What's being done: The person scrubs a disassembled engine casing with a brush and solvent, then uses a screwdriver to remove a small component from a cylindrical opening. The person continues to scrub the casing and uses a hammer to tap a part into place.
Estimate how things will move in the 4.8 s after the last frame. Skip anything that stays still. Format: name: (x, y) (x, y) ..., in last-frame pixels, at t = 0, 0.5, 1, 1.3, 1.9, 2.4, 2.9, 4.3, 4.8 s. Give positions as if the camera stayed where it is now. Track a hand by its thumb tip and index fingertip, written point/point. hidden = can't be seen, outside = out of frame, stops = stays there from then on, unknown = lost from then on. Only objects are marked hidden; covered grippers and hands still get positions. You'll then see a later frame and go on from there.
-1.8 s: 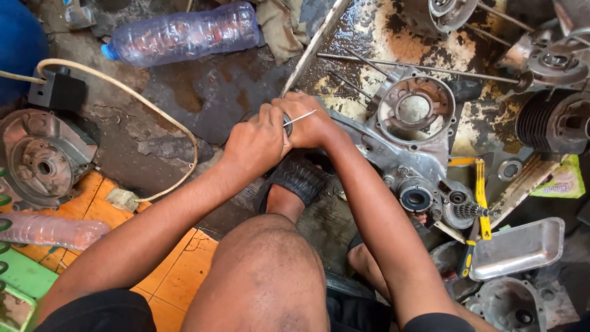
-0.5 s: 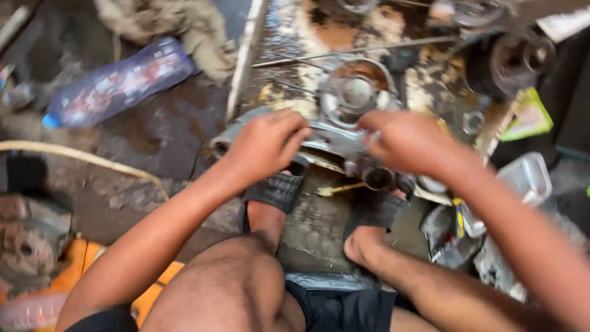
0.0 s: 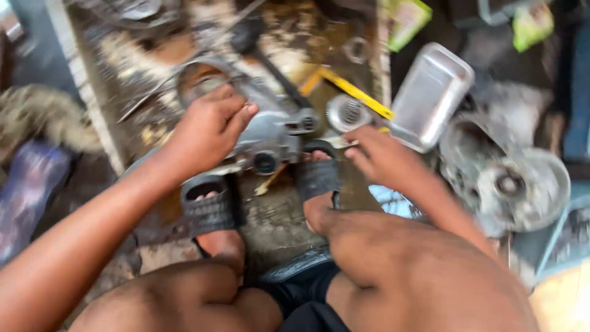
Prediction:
silver engine casing with long arm: (242, 129) (242, 129) (242, 129) (242, 129) (242, 129) (242, 129) (207, 137) (185, 137) (186, 138)
wooden paintbrush with black tip: (269, 180) (269, 180) (269, 180) (247, 187) (313, 136) (308, 114) (304, 102) (93, 212) (139, 184)
small teal-handled screwdriver: hidden (252, 110) (117, 171) (74, 218) (147, 142) (140, 138) stops
left hand: (251, 111)/(240, 126) (280, 109)/(274, 108) (119, 162)/(123, 160) (10, 208)/(69, 196) (121, 140)/(124, 146) (129, 145)/(130, 141) (55, 204)/(82, 193) (50, 225)/(51, 212) (37, 227)/(63, 204)
right hand: (349, 151)/(345, 139) (305, 171)/(294, 163) (265, 174)/(254, 171) (261, 176)/(257, 177) (331, 152)/(327, 136) (307, 115)/(311, 110) (305, 98)/(300, 99) (97, 218)/(94, 209) (131, 198)/(125, 193)

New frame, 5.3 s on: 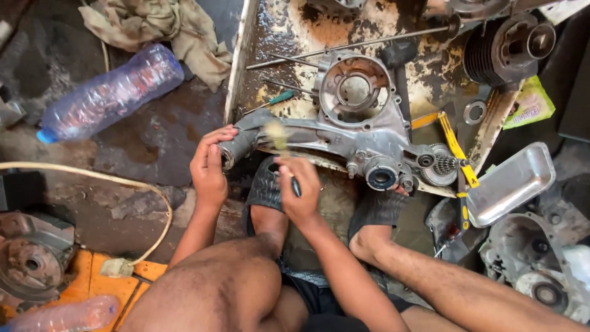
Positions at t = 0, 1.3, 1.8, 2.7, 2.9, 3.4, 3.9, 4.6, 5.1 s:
silver engine casing with long arm: (350, 136) (343, 138) (349, 139) (350, 137) (350, 140) (336, 143) (336, 143) (340, 136) (345, 139)
wooden paintbrush with black tip: (284, 155) (313, 166) (291, 115) (276, 131) (267, 133) (334, 106) (315, 110) (386, 124) (429, 146)
left hand: (212, 143)/(231, 138) (223, 130)/(238, 143) (217, 138)/(221, 135) (210, 134)/(227, 129) (209, 135)/(228, 128) (217, 132)/(236, 135) (240, 127)/(240, 127) (248, 129)/(247, 127) (260, 144)/(255, 147)
right hand: (287, 169)/(279, 162) (314, 160)/(307, 146) (293, 100)/(286, 114) (288, 120)/(274, 123) (276, 122)/(265, 126) (316, 103)/(327, 122) (314, 126)/(323, 122) (376, 139)/(381, 137) (417, 147)/(417, 148)

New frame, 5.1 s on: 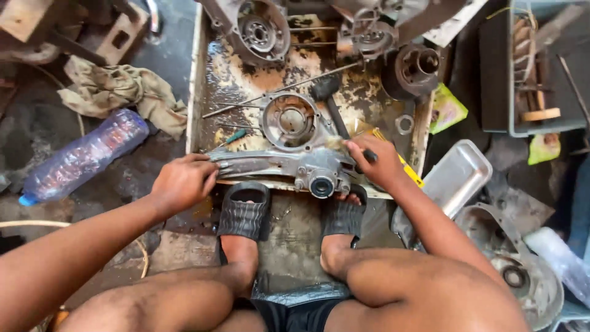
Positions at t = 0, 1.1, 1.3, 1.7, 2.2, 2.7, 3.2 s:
wooden paintbrush with black tip: (350, 148) (349, 123) (349, 123) (352, 125) (373, 143) (383, 148) (382, 161)
right hand: (340, 150)/(342, 152) (358, 114)/(344, 115) (355, 112)/(343, 115) (353, 115)/(346, 124) (382, 130)/(366, 137) (390, 138)/(375, 146) (379, 158)/(378, 157)

